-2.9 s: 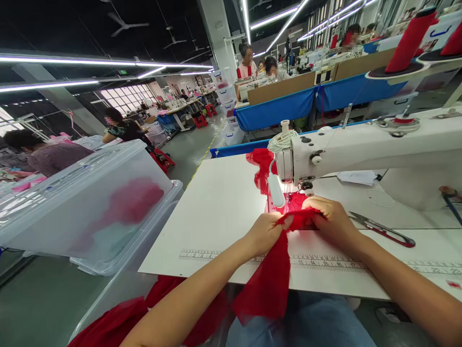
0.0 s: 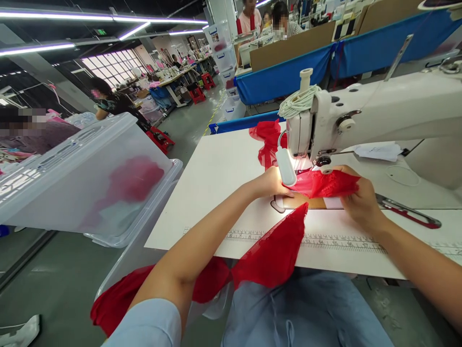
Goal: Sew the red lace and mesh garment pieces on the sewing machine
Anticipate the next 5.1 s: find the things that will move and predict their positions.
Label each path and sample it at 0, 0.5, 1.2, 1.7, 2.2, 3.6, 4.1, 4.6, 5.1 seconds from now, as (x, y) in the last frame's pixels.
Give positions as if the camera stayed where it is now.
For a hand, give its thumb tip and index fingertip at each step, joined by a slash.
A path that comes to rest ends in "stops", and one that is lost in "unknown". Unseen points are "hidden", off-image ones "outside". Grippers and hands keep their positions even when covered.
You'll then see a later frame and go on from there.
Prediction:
red lace and mesh piece: (321, 183) (325, 180) (311, 204) (306, 208) (308, 208) (306, 204) stops
left hand: (297, 198)/(283, 186) (289, 183)/(279, 178) (288, 188)/(290, 194) (290, 193)/(295, 193) (285, 197)/(299, 191) (285, 193)/(296, 189) (290, 194)/(293, 199) (288, 196)/(299, 192) (287, 198)/(297, 192)

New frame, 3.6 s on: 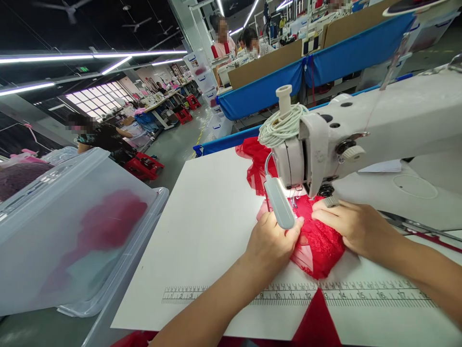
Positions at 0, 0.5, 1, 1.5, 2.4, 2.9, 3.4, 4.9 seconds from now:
red lace and mesh piece: (315, 239) (315, 243) (317, 242) (316, 240) hidden hidden (314, 230) (312, 214)
left hand: (287, 226)/(298, 220) (293, 229)/(298, 233) (290, 233)/(303, 224) (290, 233)/(301, 223) outside outside outside unknown

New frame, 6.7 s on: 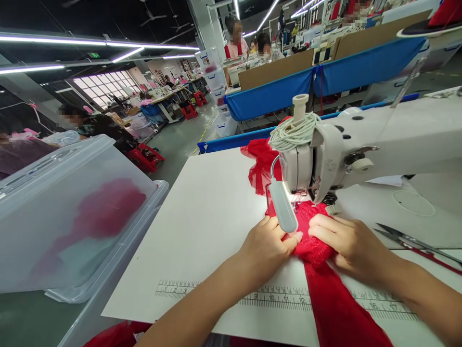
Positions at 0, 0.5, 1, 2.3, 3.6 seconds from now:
red lace and mesh piece: (309, 233) (310, 234) (311, 232) (311, 229) (304, 225)
left hand: (290, 235)/(289, 243) (292, 236)/(296, 239) (291, 231)/(299, 229) (287, 230)/(299, 227) (279, 236)/(286, 240)
right hand: (335, 245)/(312, 241) (339, 243)/(315, 240) (342, 239)/(316, 236) (342, 230)/(324, 233) (325, 213)/(323, 224)

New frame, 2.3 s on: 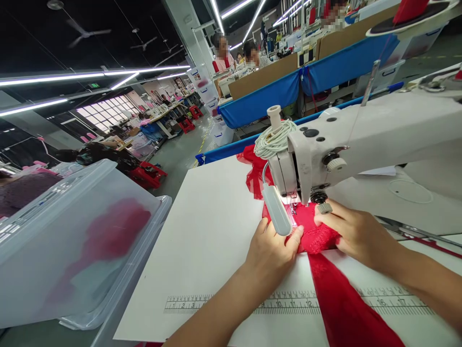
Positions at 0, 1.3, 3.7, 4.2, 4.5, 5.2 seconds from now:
red lace and mesh piece: (310, 229) (303, 226) (308, 226) (306, 225) (302, 216) (307, 224)
left hand: (287, 233)/(298, 228) (280, 239)/(288, 243) (316, 266)/(297, 221) (286, 236)/(292, 238) (285, 230)/(297, 235) (292, 237)/(300, 240)
right hand: (341, 227)/(324, 232) (321, 212)/(322, 223) (340, 226)/(323, 234) (327, 228)/(312, 229) unknown

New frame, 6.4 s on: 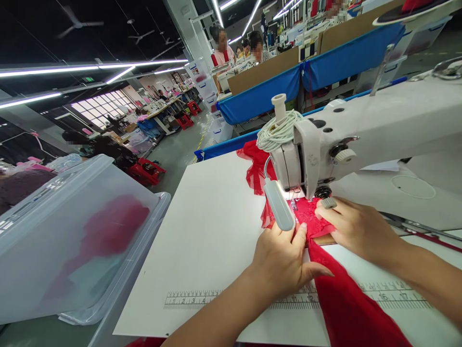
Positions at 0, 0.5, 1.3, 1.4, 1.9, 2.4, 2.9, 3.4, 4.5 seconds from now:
red lace and mesh piece: (308, 217) (304, 213) (302, 211) (302, 211) (301, 210) (299, 206) (301, 207) (300, 206) (291, 204)
red mesh fabric piece: (350, 305) (350, 305) (350, 305) (350, 305) (350, 305) (350, 305) (350, 305) (350, 305) (342, 284)
left hand: (339, 280)/(304, 225) (339, 284)/(303, 224) (331, 271)/(300, 218) (334, 270)/(300, 218) (298, 224)/(294, 223) unknown

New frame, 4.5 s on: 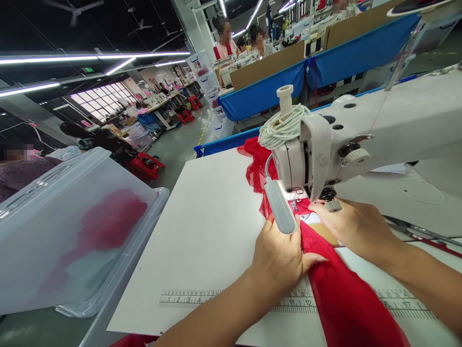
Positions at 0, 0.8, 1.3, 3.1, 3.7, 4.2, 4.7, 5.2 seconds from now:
red lace and mesh piece: (292, 205) (290, 203) (287, 201) (254, 194) stops
red mesh fabric piece: (343, 291) (343, 291) (340, 289) (349, 308) (354, 324) (348, 322) (345, 316) (331, 308)
left hand: (333, 259)/(299, 221) (325, 256)/(301, 222) (318, 247)/(300, 218) (281, 278)/(289, 269) (331, 308)/(331, 328) (361, 328)/(317, 263) outside/(332, 289) (354, 312)/(377, 312)
right hand: (330, 212)/(325, 222) (319, 220)/(307, 224) (318, 215)/(311, 224) unknown

